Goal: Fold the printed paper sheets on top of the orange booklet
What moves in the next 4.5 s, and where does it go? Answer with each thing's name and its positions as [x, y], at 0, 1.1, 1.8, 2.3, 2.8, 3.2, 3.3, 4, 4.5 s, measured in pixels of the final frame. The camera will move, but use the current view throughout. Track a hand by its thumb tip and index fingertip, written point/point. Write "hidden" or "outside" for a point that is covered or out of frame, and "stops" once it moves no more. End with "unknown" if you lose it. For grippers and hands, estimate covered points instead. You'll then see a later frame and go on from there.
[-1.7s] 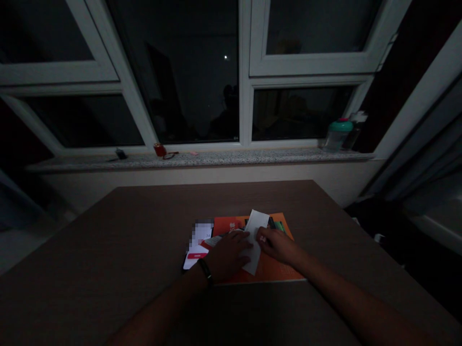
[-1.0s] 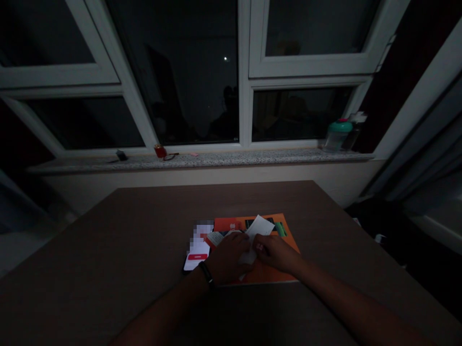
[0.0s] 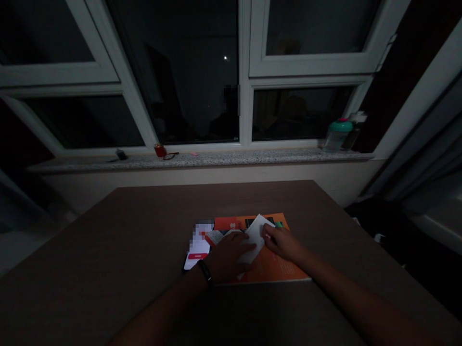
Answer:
white printed paper sheet with red border: [252, 239] [250, 239] [251, 239] [250, 238] [251, 238] [248, 253] [247, 256] [245, 262] [246, 260]
left hand: [250, 270]/[257, 248] [245, 259]/[249, 253] [246, 259]/[254, 249] [246, 257]/[253, 249] [246, 258]/[255, 247] [248, 262]/[254, 246] [248, 263]/[254, 247] [249, 270]/[257, 253] [248, 268]/[256, 251]
right hand: [267, 239]/[264, 240] [267, 237]/[264, 236] [268, 233]/[265, 233] [270, 230]/[268, 230] [273, 227]/[272, 229] [272, 228]/[270, 231] [270, 232]/[266, 231] [263, 246]/[256, 245] [267, 232]/[263, 231]

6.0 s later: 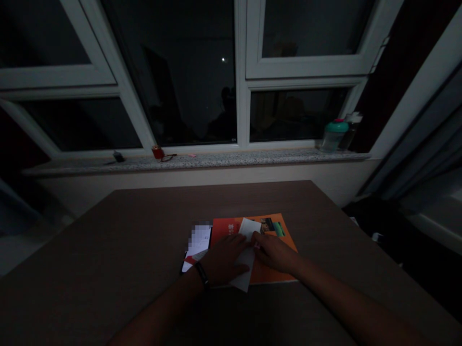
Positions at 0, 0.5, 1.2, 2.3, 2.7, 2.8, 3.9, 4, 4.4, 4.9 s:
white printed paper sheet with red border: [246, 259] [247, 253] [247, 251] [247, 249] [247, 249] [247, 249] [246, 246] [246, 246] stops
left hand: [248, 270]/[253, 245] [245, 262]/[252, 241] [244, 261]/[251, 242] [244, 260]/[248, 239] [243, 261]/[248, 239] [244, 260]/[249, 239] [242, 256]/[247, 239] [242, 256]/[248, 239] [239, 250]/[248, 240] [243, 255]/[248, 242]
right hand: [258, 249]/[253, 247] [257, 249]/[253, 247] [258, 250]/[255, 251] [258, 249]/[256, 251] [259, 243]/[256, 245] [258, 245]/[256, 248] [260, 257]/[257, 259] [261, 265]/[257, 268] [262, 248]/[257, 248] [260, 249]/[250, 239]

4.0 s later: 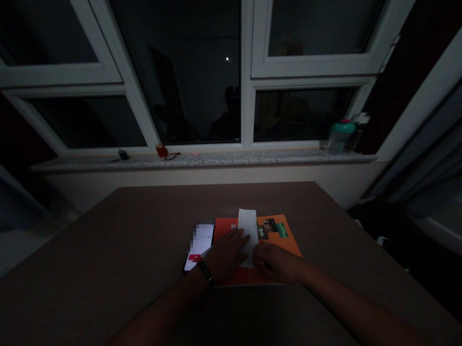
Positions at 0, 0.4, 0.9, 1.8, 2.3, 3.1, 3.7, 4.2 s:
white printed paper sheet with red border: [248, 246] [248, 246] [249, 249] [248, 252] [247, 257] [246, 260] [240, 274] [235, 281]
left hand: [244, 256]/[250, 238] [241, 250]/[250, 240] [245, 255]/[251, 242] [246, 260]/[254, 243] [249, 268]/[255, 249] [249, 269]/[255, 245] [249, 266]/[255, 250] [251, 265]/[255, 253]
right hand: [263, 266]/[259, 268] [265, 248]/[259, 248] [263, 249]/[253, 239] [260, 240]/[258, 241] [260, 249]/[258, 250] [260, 237]/[258, 238] [259, 238]/[258, 241] [260, 245]/[259, 247]

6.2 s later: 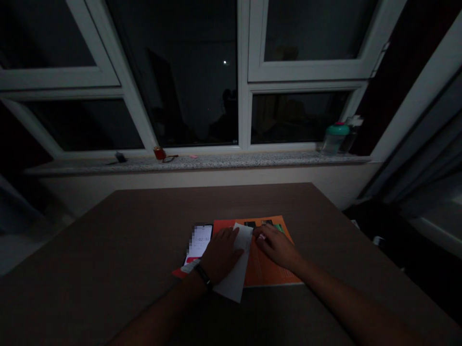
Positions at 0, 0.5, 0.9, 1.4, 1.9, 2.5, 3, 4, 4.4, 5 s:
white printed paper sheet with red border: [235, 273] [234, 278] [233, 280] [233, 279] [234, 276] [247, 274] [249, 274] [249, 290] [251, 296] [253, 300]
left hand: [241, 250]/[240, 232] [244, 256]/[252, 235] [246, 263]/[258, 245] [248, 262]/[253, 233] [248, 256]/[251, 235] [248, 266]/[252, 247] [247, 261]/[250, 244] [246, 256]/[249, 241] [246, 255]/[249, 242] [246, 251]/[249, 248]
right hand: [260, 238]/[255, 238] [260, 240]/[254, 236] [261, 240]/[254, 232] [258, 242]/[253, 242] [261, 239]/[262, 245] [265, 239]/[263, 234] [263, 241]/[258, 236] [257, 253]/[254, 239] [257, 250]/[250, 239] [256, 244]/[254, 245]

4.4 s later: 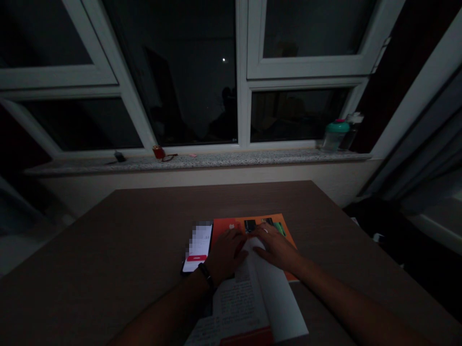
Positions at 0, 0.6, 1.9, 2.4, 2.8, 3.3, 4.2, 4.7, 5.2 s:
white printed paper sheet with red border: [252, 293] [254, 298] [258, 302] [258, 303] [253, 301] [254, 300] [246, 292] [248, 274] [248, 269]
left hand: [246, 253]/[249, 241] [246, 249]/[249, 246] [243, 247]/[245, 249] [243, 245]/[244, 247] [244, 246]/[245, 248] [244, 245]/[245, 249] [241, 241]/[244, 239] [247, 262]/[250, 243] [243, 257]/[248, 239]
right hand: [257, 248]/[250, 237] [256, 243]/[254, 243] [251, 246]/[250, 246] [251, 246]/[248, 245] [254, 245]/[252, 245] [252, 246]/[251, 246] [256, 253]/[251, 247] [261, 239]/[256, 233] [258, 246]/[252, 232]

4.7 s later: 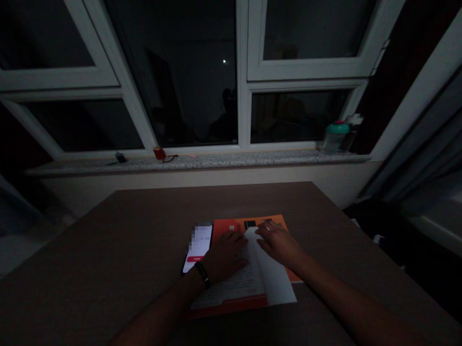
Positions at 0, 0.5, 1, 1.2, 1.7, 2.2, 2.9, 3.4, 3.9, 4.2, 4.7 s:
white printed paper sheet with red border: [248, 275] [248, 270] [247, 278] [247, 278] [246, 278] [248, 272] [248, 273] [249, 273] [249, 273] [249, 273] [248, 263]
left hand: [247, 263]/[250, 244] [243, 258]/[248, 240] [247, 258]/[248, 237] [246, 257]/[247, 236] [246, 257]/[247, 236] [247, 256]/[249, 235] [247, 255]/[250, 233] [248, 255]/[249, 234] [248, 256]/[249, 234] [248, 255]/[249, 234] [245, 249]/[249, 234]
right hand: [261, 240]/[256, 234] [257, 247]/[252, 233] [255, 254]/[248, 236] [254, 252]/[249, 237] [254, 253]/[249, 236] [258, 245]/[253, 230] [257, 250]/[249, 230] stops

